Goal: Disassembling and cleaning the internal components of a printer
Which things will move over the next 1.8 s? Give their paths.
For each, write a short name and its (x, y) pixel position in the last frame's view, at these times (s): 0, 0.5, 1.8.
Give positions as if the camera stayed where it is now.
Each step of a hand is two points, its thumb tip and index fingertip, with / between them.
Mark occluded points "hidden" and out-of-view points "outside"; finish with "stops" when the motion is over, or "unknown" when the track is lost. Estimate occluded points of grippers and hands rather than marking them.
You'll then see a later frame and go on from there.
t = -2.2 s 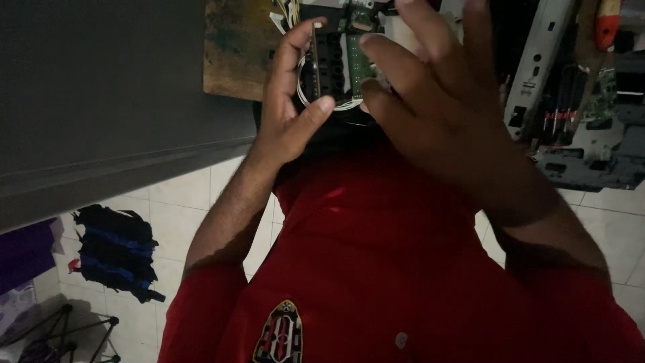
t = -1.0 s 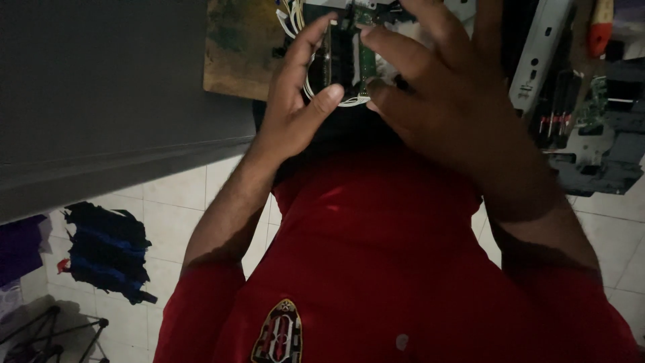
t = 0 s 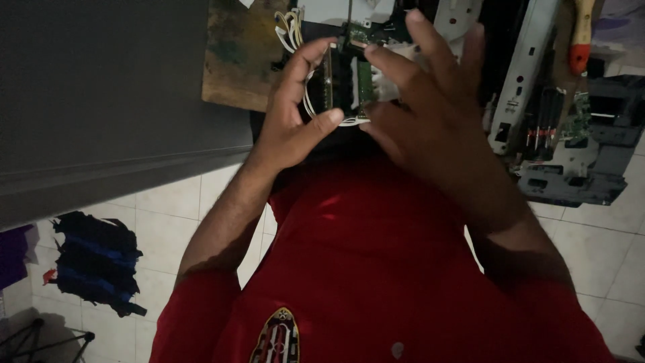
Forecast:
right hand: (363, 112)/(378, 111) (362, 105)/(376, 109) (366, 97)/(377, 105)

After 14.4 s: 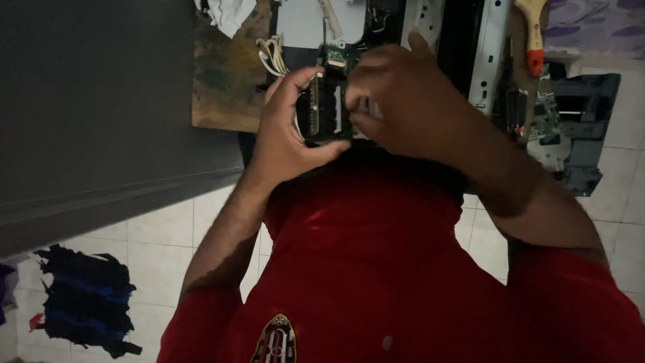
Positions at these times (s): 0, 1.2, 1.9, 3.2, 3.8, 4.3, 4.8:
black and red multi-bit screwdriver: (514, 110) (514, 110) (514, 110) (551, 123) (609, 93) (620, 118) (643, 112)
right hand: (353, 120)/(356, 116) (362, 97)/(364, 87) (508, 129)/(536, 99) (553, 119)/(554, 79) (608, 131)/outside outside/(627, 40) (635, 164)/(623, 76)

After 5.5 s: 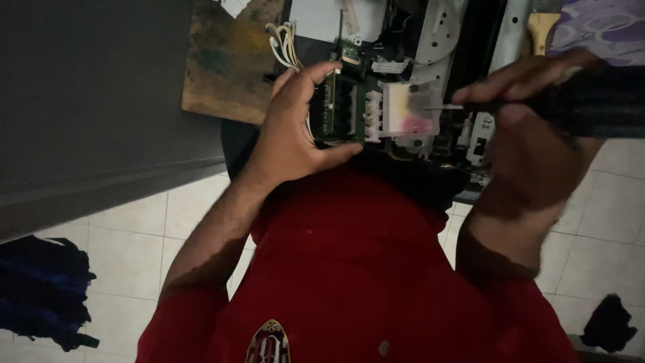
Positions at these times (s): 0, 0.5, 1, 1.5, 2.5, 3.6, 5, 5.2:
black and red multi-bit screwdriver: (584, 103) (546, 53) (523, 67) (516, 64) (514, 72) (516, 102) (511, 86) (506, 83)
right hand: (506, 102)/(529, 85) (567, 73)/(510, 27) (465, 93)/(466, 46) (463, 95)/(457, 53) (435, 97)/(558, 33) (485, 139)/(564, 64) (524, 147)/(497, 129) (517, 112)/(541, 102)

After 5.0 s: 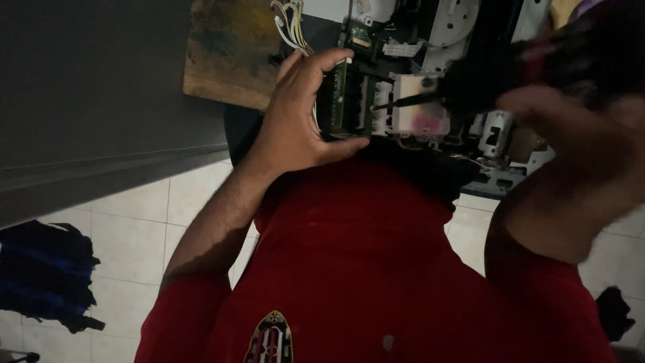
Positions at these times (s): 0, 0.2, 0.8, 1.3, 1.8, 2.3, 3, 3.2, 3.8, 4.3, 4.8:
black and red multi-bit screwdriver: (534, 69) (526, 67) (525, 71) (527, 67) (524, 78) (524, 72) stops
right hand: (546, 135)/(516, 116) (535, 99)/(563, 88) (511, 95)/(558, 72) (528, 103)/(562, 81) (537, 107)/(517, 82) (554, 108)/(535, 87) (541, 119)/(553, 96) (519, 107)/(522, 115) (557, 121)/(536, 97) (506, 102)/(518, 56) (503, 93)/(524, 78)

